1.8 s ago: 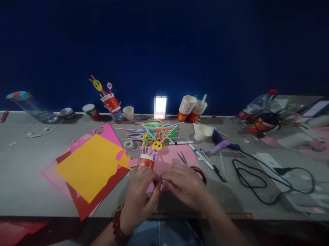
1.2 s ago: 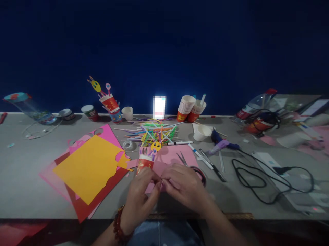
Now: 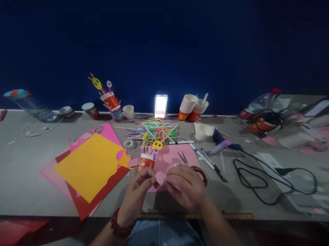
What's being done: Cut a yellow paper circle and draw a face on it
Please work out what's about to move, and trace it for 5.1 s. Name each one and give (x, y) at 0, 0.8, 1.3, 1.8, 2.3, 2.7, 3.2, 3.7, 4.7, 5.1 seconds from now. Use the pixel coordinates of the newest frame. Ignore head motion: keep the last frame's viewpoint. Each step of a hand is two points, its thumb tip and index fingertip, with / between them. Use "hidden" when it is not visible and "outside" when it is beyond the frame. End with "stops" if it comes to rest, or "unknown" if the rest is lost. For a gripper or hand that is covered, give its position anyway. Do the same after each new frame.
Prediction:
red cup puppet with yellow face and purple straw arms: (147, 161) (147, 161) (147, 161) (150, 168) (164, 181) (160, 186) (161, 187) (161, 189) (162, 199) (162, 202)
small pink paper cutout with blue heart: (161, 178) (160, 181) (168, 170) (168, 164) (174, 166) (180, 167) (171, 162) (159, 157) (155, 160) (155, 162)
small pink paper cutout with blue heart: hidden hidden hidden (185, 153) hidden hidden hidden (187, 175) (191, 186) (193, 189)
left hand: (157, 176)/(155, 181) (158, 176)/(154, 182) (148, 165)/(140, 149) (151, 174)/(133, 155) (148, 171)/(148, 160) (151, 165)/(151, 164) (154, 166)/(156, 163) (153, 165)/(153, 163) (156, 167)/(155, 164) (157, 169)/(156, 167)
right hand: (168, 181)/(165, 181) (161, 180)/(168, 182) (170, 170)/(172, 174) (180, 181)/(185, 160) (167, 177)/(187, 149) (183, 169)/(190, 149) (166, 169)/(165, 173) (167, 155)/(167, 159) (160, 161)/(161, 160) (159, 162)/(160, 166)

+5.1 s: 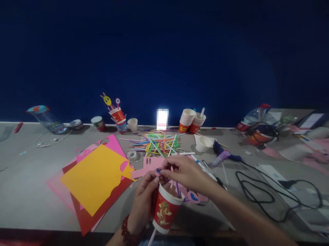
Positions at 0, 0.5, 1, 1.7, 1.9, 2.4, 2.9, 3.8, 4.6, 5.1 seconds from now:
red cup puppet with yellow face and purple straw arms: (166, 208) (166, 209) (166, 210) (167, 210) (168, 211) (159, 195) (161, 190) (159, 195) (156, 202) (155, 200)
small pink paper cutout with blue heart: (158, 171) (159, 170) (158, 178) (161, 176) (156, 173) (146, 166) (147, 166) (146, 165) (147, 164) (143, 165)
small pink paper cutout with blue heart: (194, 197) (194, 198) (195, 204) (196, 203) (197, 204) (180, 181) (181, 173) hidden hidden hidden
left hand: (160, 178)/(159, 176) (159, 178)/(160, 176) (158, 183)/(159, 180) (159, 183)/(161, 178) (160, 183)/(161, 177) (147, 173)/(146, 171) (149, 168)/(149, 167) (164, 189)/(157, 164) (155, 185)/(160, 165) (153, 187)/(154, 163)
right hand: (162, 171)/(163, 175) (160, 172)/(159, 167) (159, 179)/(162, 179) (158, 176)/(164, 180) (157, 176)/(165, 181) (193, 170)/(189, 161) (170, 183)/(169, 167) (183, 178)/(181, 181) (189, 191)/(185, 192) (187, 178)/(187, 177)

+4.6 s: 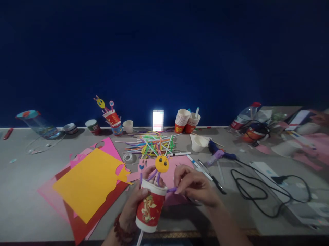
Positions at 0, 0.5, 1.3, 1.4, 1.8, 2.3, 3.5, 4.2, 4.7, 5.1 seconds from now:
red cup puppet with yellow face and purple straw arms: (151, 205) (150, 203) (152, 203) (152, 203) (152, 201) (151, 197) (151, 198) (150, 203) (150, 201) (153, 199)
small pink paper cutout with blue heart: (141, 167) (138, 168) (141, 170) (141, 169) (140, 168) (138, 167) (138, 166) (134, 171) (135, 168) (133, 171)
small pink paper cutout with blue heart: hidden hidden hidden hidden hidden (171, 167) (170, 168) (173, 177) (171, 177) (170, 173)
left hand: (149, 189)/(155, 167) (147, 190)/(149, 165) (154, 191)/(149, 165) (154, 190)/(151, 165) (153, 188)/(150, 165) (152, 183)/(149, 163) (150, 183)/(150, 164) (148, 191)/(149, 164) stops
right hand: (183, 193)/(178, 194) (181, 180)/(180, 178) (172, 176)/(167, 164) (172, 178)/(166, 165) (171, 176)/(166, 165) (174, 167)/(172, 162) (169, 173)/(166, 166) (166, 176)/(174, 183) (162, 184)/(168, 181) (164, 177)/(170, 176)

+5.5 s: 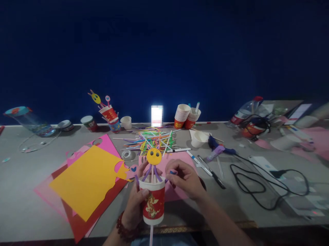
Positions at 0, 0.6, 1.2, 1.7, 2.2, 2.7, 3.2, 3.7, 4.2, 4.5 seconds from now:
red cup puppet with yellow face and purple straw arms: (153, 200) (152, 202) (154, 184) (157, 180) (158, 185) (157, 199) (155, 216) (158, 180) (157, 174) (156, 173)
small pink paper cutout with blue heart: (134, 169) (136, 168) (132, 177) (130, 179) (138, 195) (134, 190) (131, 186) (128, 182) hidden hidden
small pink paper cutout with blue heart: (173, 173) (172, 177) (171, 167) (169, 166) (167, 159) (169, 161) (170, 163) (172, 165) (176, 162) (174, 174)
left hand: (147, 189)/(149, 163) (148, 191)/(150, 163) (149, 187)/(145, 163) (135, 160)/(142, 151) (142, 169)/(145, 169) (137, 179)/(142, 179) unknown
right hand: (167, 173)/(169, 176) (163, 182)/(165, 174) (152, 203)/(157, 171) (158, 194)/(164, 169) (163, 193)/(158, 173) (165, 193)/(148, 198) (164, 205)/(144, 211) (157, 191)/(160, 169) (154, 188)/(158, 168) (150, 193)/(159, 166)

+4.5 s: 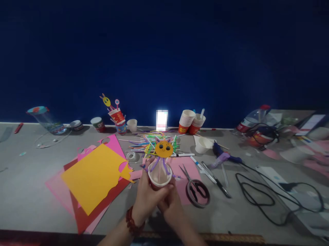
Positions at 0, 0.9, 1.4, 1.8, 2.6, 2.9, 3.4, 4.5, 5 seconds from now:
red cup puppet with yellow face and purple straw arms: (160, 176) (153, 170) (152, 168) (151, 170) (139, 162) (145, 168) (140, 166) (150, 177) (151, 179)
small pink paper cutout with blue heart: hidden (133, 156) (132, 156) (130, 156) (115, 149) (121, 158) (116, 156) (128, 169) (129, 175)
small pink paper cutout with blue heart: (177, 178) hidden hidden hidden hidden hidden hidden (172, 163) (172, 165)
left hand: (169, 184)/(157, 162) (163, 175)/(153, 165) (161, 173)/(152, 165) (159, 174)/(150, 163) (149, 166)/(136, 150) (154, 174)/(144, 159) (151, 170)/(141, 156) (161, 186)/(151, 172) (162, 188)/(157, 175)
right hand: (153, 194)/(163, 169) (152, 190)/(153, 192) (152, 189)/(153, 197) (152, 192)/(152, 199) (151, 200)/(152, 209) (151, 193)/(151, 201) (150, 204)/(151, 214) (169, 164)/(170, 169) (168, 167)/(169, 172)

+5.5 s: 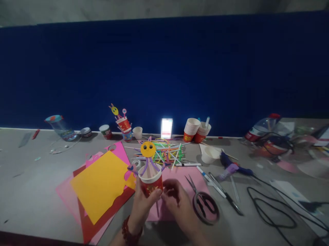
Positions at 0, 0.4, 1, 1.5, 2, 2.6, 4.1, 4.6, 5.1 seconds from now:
red cup puppet with yellow face and purple straw arms: (151, 180) (145, 173) (163, 169) (159, 169) (159, 168) (158, 168) (155, 169) stops
small pink paper cutout with blue heart: (131, 168) (125, 165) hidden hidden hidden hidden hidden hidden hidden
left hand: (159, 187)/(150, 172) (154, 179)/(145, 167) (117, 127)/(113, 122) (118, 120)/(118, 121) (122, 121)/(124, 123) (123, 123)/(127, 123) (123, 122)/(128, 121) (125, 121)/(126, 116) (128, 127)/(119, 122)
right hand: (162, 192)/(163, 184) (149, 196)/(153, 199) (162, 186)/(162, 190) stops

